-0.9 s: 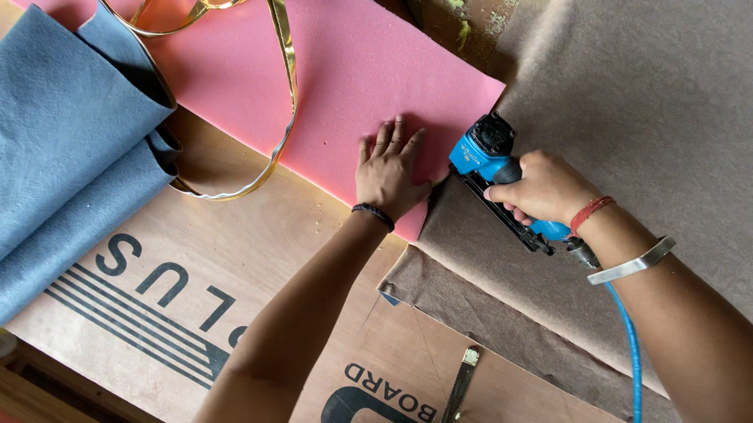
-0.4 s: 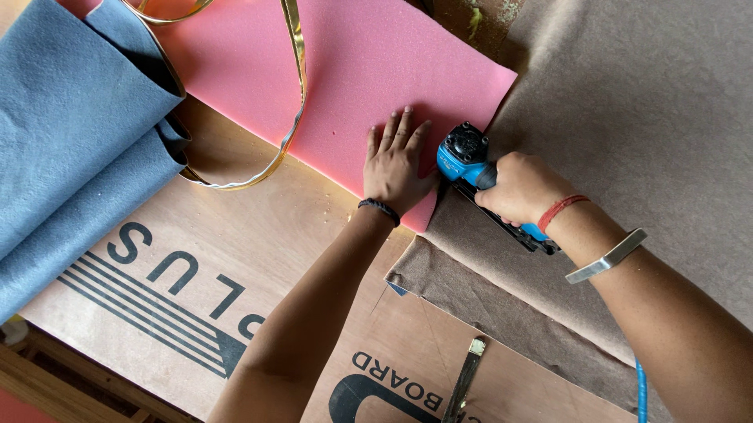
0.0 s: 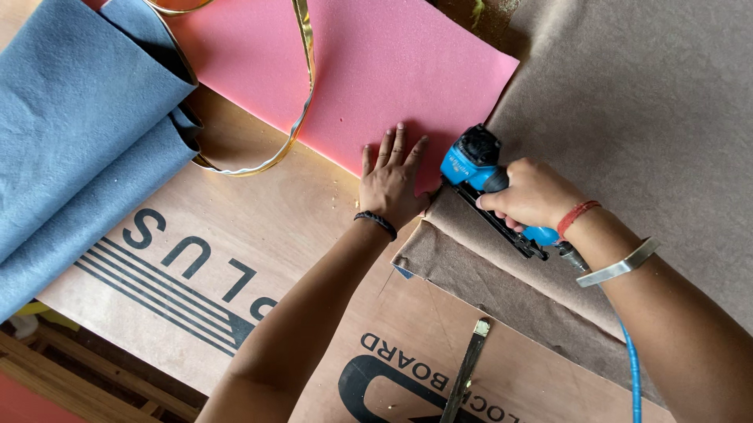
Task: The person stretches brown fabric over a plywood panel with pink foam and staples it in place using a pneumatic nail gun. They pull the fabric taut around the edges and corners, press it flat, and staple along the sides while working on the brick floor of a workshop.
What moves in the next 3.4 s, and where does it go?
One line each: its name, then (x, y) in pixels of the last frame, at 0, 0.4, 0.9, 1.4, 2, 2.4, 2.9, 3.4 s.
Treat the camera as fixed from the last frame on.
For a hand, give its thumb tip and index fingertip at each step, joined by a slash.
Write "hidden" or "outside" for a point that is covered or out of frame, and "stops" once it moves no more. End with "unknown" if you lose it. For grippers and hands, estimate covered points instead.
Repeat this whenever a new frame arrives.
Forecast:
blue pneumatic staple gun: (497, 188) (475, 197) (569, 238) (594, 215) (597, 219) (597, 224) (587, 230) outside
left hand: (434, 195)/(425, 132) (425, 192)/(423, 138) (422, 191)/(408, 142) (459, 198)/(444, 139) (522, 126)/(509, 60) (518, 133)/(512, 71) (468, 235)/(468, 180) (488, 329)/(493, 282)
right hand: (482, 204)/(499, 214) (467, 216)/(489, 224) (543, 241)/(554, 244) (559, 231)/(591, 199) (561, 234)/(597, 201) (549, 239)/(594, 208) (546, 238)/(601, 210) outside

